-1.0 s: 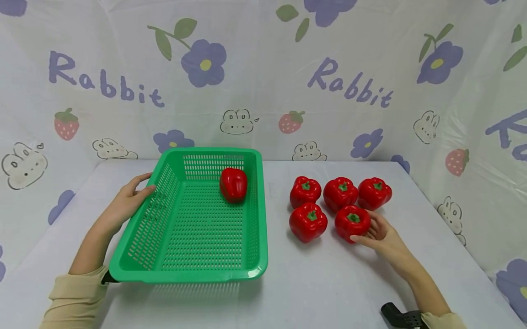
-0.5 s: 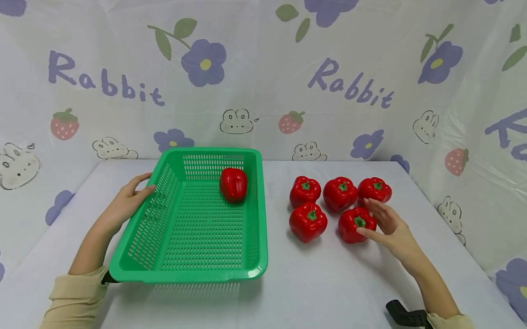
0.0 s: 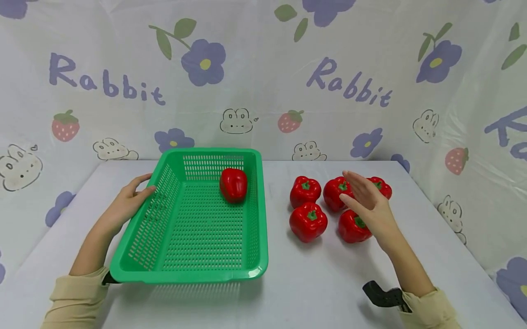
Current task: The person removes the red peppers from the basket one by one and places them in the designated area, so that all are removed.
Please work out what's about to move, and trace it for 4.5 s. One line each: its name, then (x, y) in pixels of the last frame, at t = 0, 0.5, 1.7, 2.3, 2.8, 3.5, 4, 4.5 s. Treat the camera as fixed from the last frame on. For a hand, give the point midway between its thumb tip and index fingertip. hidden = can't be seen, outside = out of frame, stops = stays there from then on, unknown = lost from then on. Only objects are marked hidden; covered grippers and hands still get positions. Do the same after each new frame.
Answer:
right hand: (342, 182) (303, 159) (236, 144) (231, 159) (237, 168) (236, 175) stops

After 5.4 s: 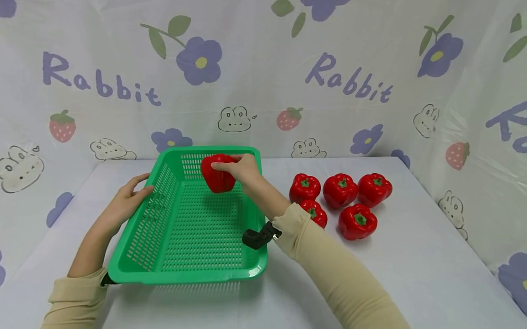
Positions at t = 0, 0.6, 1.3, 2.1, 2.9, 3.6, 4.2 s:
red bell pepper: (219, 173) (238, 170) (295, 168) (392, 185) (420, 217) (422, 223) (422, 224)
right hand: (230, 162) (252, 157) (307, 159) (398, 177) (420, 204) (423, 204) (428, 196)

